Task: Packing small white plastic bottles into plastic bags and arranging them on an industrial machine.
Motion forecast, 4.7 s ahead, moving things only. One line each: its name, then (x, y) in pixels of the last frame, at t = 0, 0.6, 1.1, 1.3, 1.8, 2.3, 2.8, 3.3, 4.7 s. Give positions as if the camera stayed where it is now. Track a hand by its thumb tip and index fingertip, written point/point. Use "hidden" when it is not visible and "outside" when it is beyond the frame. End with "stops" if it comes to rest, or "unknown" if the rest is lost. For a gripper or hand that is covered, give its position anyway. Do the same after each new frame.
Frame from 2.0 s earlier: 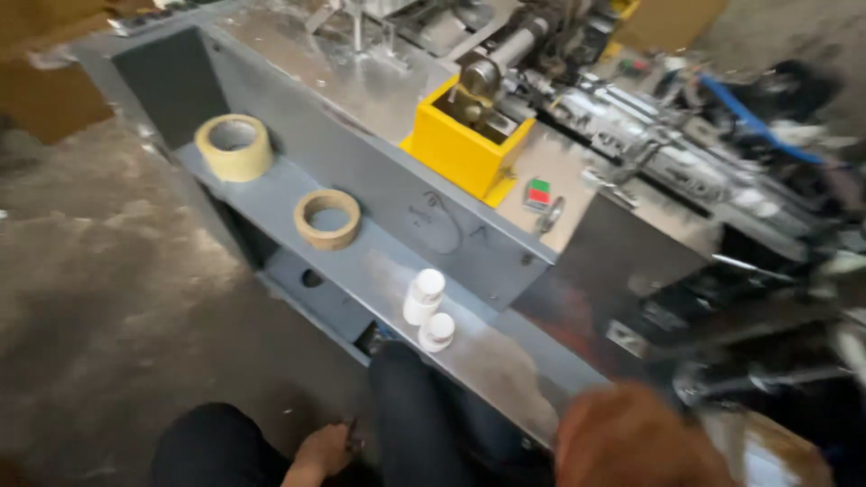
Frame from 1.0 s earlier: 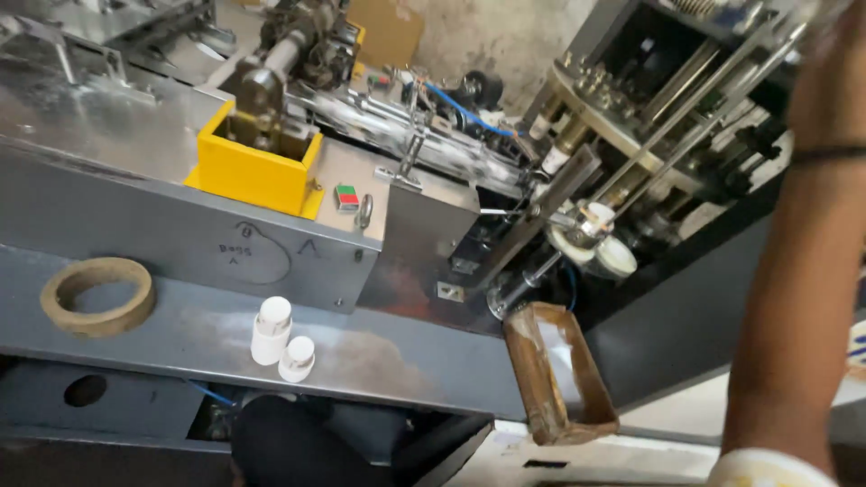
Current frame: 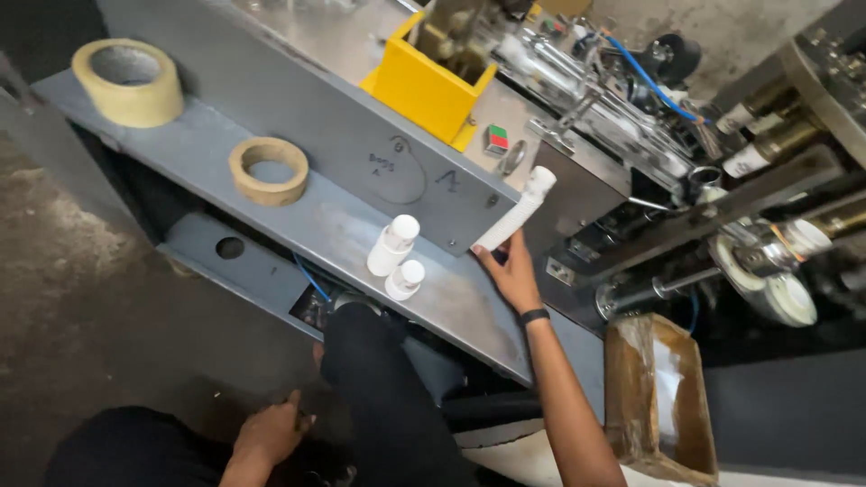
long stack of white paper cups: (516, 212) (478, 260) (457, 234) (452, 234) (504, 241) (443, 277) stops
very short stack of white paper cups: hidden hidden hidden hidden hidden hidden (808, 227) hidden (520, 242)
right hand: (479, 247)/(503, 215) (423, 284)/(444, 241) (415, 277)/(436, 232) (418, 271)/(444, 228) (460, 271)/(487, 229) (438, 295)/(458, 246) (845, 241)/(834, 246) (759, 255)/(797, 224) (498, 250)/(527, 228)

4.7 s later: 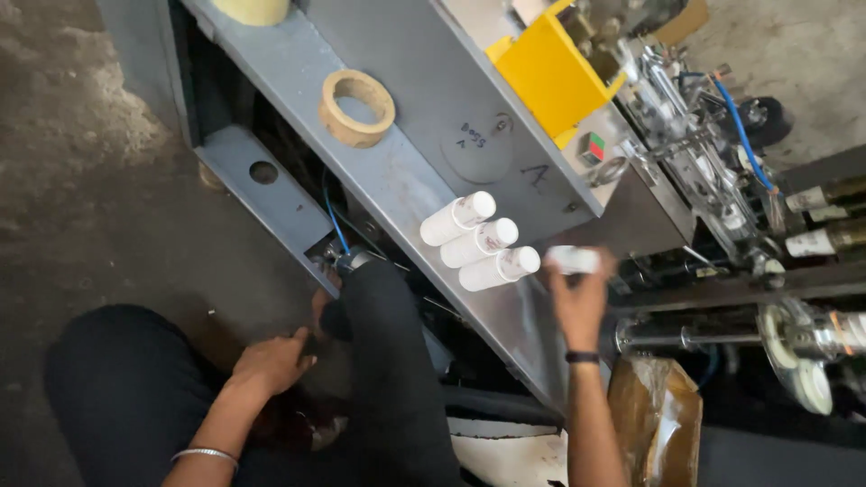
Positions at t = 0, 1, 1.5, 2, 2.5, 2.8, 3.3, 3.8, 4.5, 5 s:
long stack of white paper cups: (498, 268) (498, 268) (498, 268) (498, 268) (498, 268) (498, 268) (501, 295) (452, 415) (457, 428) hidden
very short stack of white paper cups: (574, 260) (556, 272) stops
clear plastic bag: hidden (716, 439) (543, 372) (393, 372) (446, 363) (440, 382) (509, 283) (465, 415) (466, 422) hidden
left hand: (312, 359)/(301, 335) (299, 362)/(295, 327) (527, 375)/(524, 378) (350, 324)/(352, 343) (437, 365)/(430, 366) (436, 379)/(426, 387) (490, 334)/(495, 322) (481, 395)/(479, 366) (470, 397)/(470, 380) (466, 382)/(467, 387)
right hand: (554, 260)/(589, 248) (743, 443)/(748, 444) (565, 369)/(588, 368) (447, 380)/(443, 383) (467, 399)/(464, 400) (446, 394)/(445, 398) (516, 316)/(521, 296) (475, 397)/(479, 388) (487, 398)/(489, 383) (483, 437)/(499, 354)

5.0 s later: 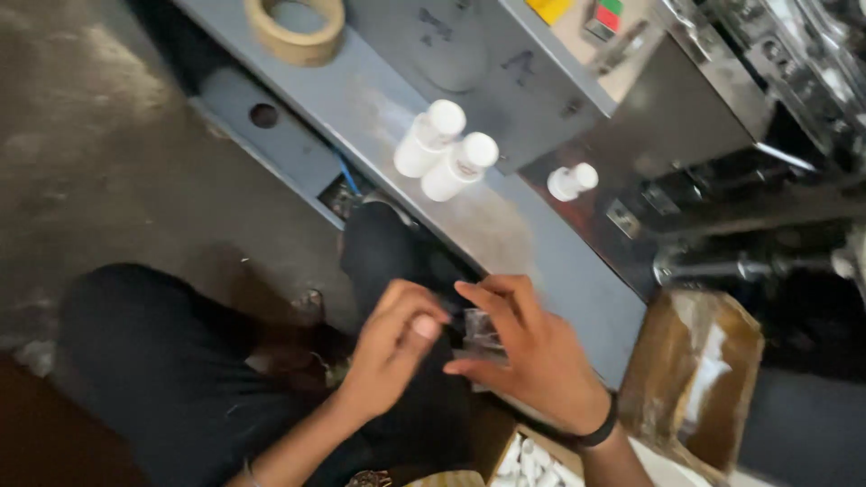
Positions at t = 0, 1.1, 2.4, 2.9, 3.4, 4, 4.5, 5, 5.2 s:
stack of white paper cups: (459, 166) (459, 166) (403, 310) (299, 250) hidden hidden hidden hidden hidden
short stack of white paper cups: hidden hidden hidden outside (735, 225) (520, 226) (523, 208) (462, 202) (462, 202)
clear plastic bag: (483, 338) (416, 317) (406, 310) (297, 250) hidden hidden hidden hidden hidden
left hand: (434, 320)/(440, 324) (425, 321)/(416, 328) (440, 289)/(440, 253) (405, 385)/(414, 380) (417, 286)/(416, 301) (410, 298)/(399, 306) (411, 301)/(398, 309) (412, 300)/(398, 310) (410, 304)/(394, 315)
right hand: (450, 375)/(460, 288) (425, 332)/(434, 329) (444, 288)/(443, 273) outside outside (500, 236)/(527, 206) (498, 213)/(528, 191) (553, 146)/(604, 107) (644, 4)/(629, 15)

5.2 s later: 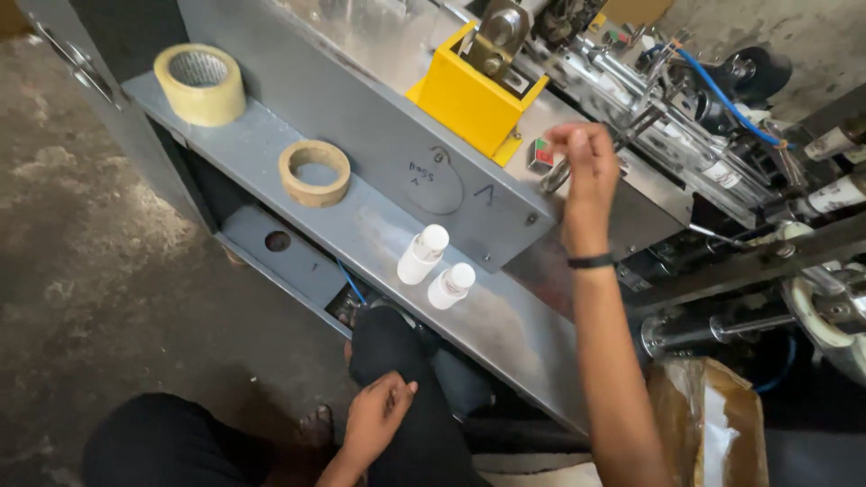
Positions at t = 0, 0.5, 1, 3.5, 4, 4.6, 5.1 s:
left hand: (413, 384)/(398, 398) (397, 377)/(391, 397) (391, 369)/(386, 400) (330, 421)/(312, 397) (321, 446)/(311, 437) (326, 429)/(316, 417) (329, 434)/(315, 409)
right hand: (572, 139)/(563, 144) (550, 145)/(552, 165) (551, 153)/(555, 170) (552, 161)/(561, 178) (542, 156)/(549, 175) stops

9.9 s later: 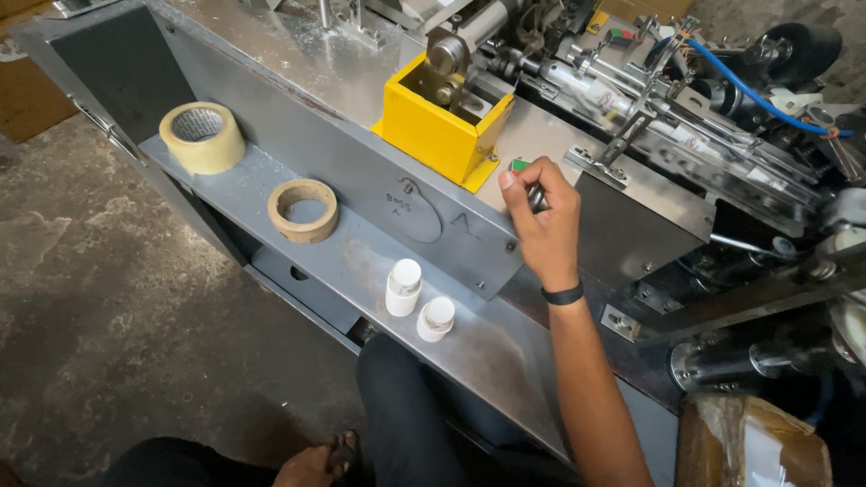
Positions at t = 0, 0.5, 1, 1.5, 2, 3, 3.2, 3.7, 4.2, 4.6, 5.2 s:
left hand: (343, 465)/(330, 441) (341, 466)/(330, 440) (344, 465)/(333, 453) (345, 469)/(331, 447) (341, 466)/(334, 442) (346, 466)/(332, 462) (344, 466)/(332, 456) (343, 467)/(332, 452) (344, 467)/(332, 454) (342, 465)/(333, 442) (345, 466)/(331, 443)

